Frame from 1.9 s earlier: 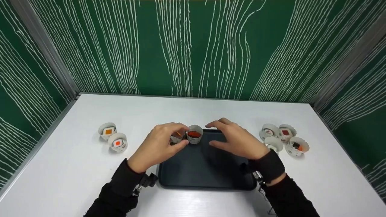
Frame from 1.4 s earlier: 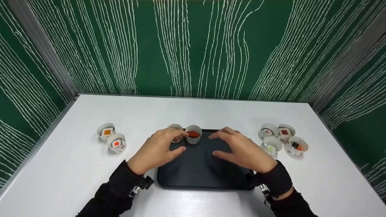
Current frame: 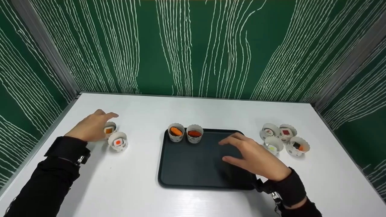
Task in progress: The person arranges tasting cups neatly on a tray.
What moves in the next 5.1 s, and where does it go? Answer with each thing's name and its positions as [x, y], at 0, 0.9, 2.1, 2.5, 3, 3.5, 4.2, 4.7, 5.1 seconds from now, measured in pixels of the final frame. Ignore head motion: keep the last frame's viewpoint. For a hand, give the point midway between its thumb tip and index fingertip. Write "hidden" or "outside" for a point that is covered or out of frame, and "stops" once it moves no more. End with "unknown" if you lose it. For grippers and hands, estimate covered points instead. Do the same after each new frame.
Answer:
paper cup with orange-centered square sushi: [110, 130] [110, 130] [110, 126] [116, 120] [140, 120] [168, 133] [191, 144] [200, 149] [206, 153]
left hand: [122, 124] [123, 130] [122, 125] [128, 117] [152, 119] [180, 131] [203, 141] [213, 145] [218, 149]

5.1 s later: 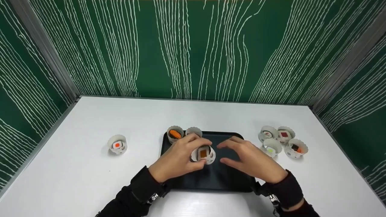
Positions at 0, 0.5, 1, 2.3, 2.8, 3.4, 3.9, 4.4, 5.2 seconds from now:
paper cup with orange-centered square sushi: [204, 154] [207, 157] [208, 156] [211, 150] [216, 150] [217, 150] [220, 151] [221, 152] [221, 145]
left hand: [216, 151] [219, 152] [218, 153] [215, 147] [217, 149] [217, 151] [218, 153] [220, 154] [207, 141]
right hand: [227, 153] [225, 156] [224, 155] [223, 150] [222, 150] [223, 149] [223, 150] [224, 153] [224, 144]

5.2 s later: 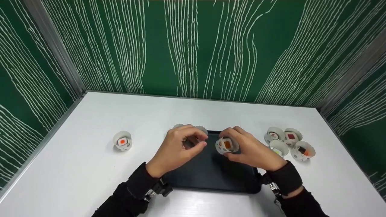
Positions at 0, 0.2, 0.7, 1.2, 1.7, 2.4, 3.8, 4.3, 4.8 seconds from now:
paper cup with orange-centered square sushi: [227, 145] [225, 143] [220, 139] stops
left hand: [214, 140] [213, 138] [211, 137] [211, 137] [210, 137] [210, 138] [167, 127] [139, 130] [136, 136]
right hand: [230, 144] [229, 141] [224, 137] [223, 137] [220, 132] [220, 132] [239, 139] [243, 139] [244, 139]

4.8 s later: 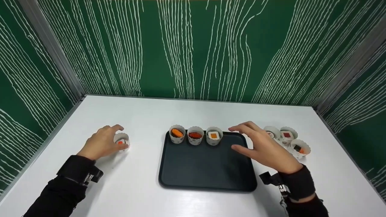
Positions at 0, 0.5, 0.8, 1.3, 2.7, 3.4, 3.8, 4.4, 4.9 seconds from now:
paper cup with small red-orange-centered sushi roll: [122, 142] [122, 142] [122, 142] [126, 141] [161, 132] [190, 132] [202, 138] [216, 143] [218, 143]
left hand: [134, 137] [133, 139] [133, 139] [137, 138] [172, 131] [201, 130] [213, 135] [227, 140] [226, 142]

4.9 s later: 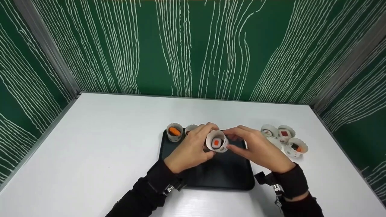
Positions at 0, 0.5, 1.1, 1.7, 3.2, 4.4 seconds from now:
paper cup with small red-orange-centered sushi roll: [217, 142] [217, 140] [222, 141] [228, 143] [230, 134] [230, 135]
left hand: [225, 140] [222, 138] [223, 137] [229, 143] [206, 119] [205, 119]
right hand: [232, 140] [232, 139] [231, 141] [230, 143] [235, 133] [234, 132]

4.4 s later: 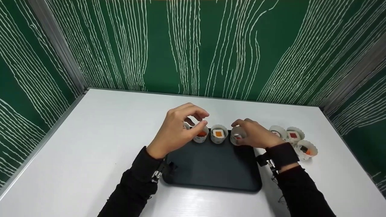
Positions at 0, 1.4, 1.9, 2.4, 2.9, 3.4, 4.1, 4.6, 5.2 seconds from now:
paper cup with pale green-centered sushi: hidden [279, 148] [279, 149] [278, 152] [277, 152] [277, 154] [276, 154] [274, 151] [266, 148]
left hand: [215, 119] [215, 121] [216, 122] [216, 122] [216, 122] [217, 124] [218, 127] [224, 133] [234, 143]
right hand: [242, 133] [275, 140] [279, 146] [278, 148] [278, 148] [279, 152] [277, 152] [276, 148] [268, 147]

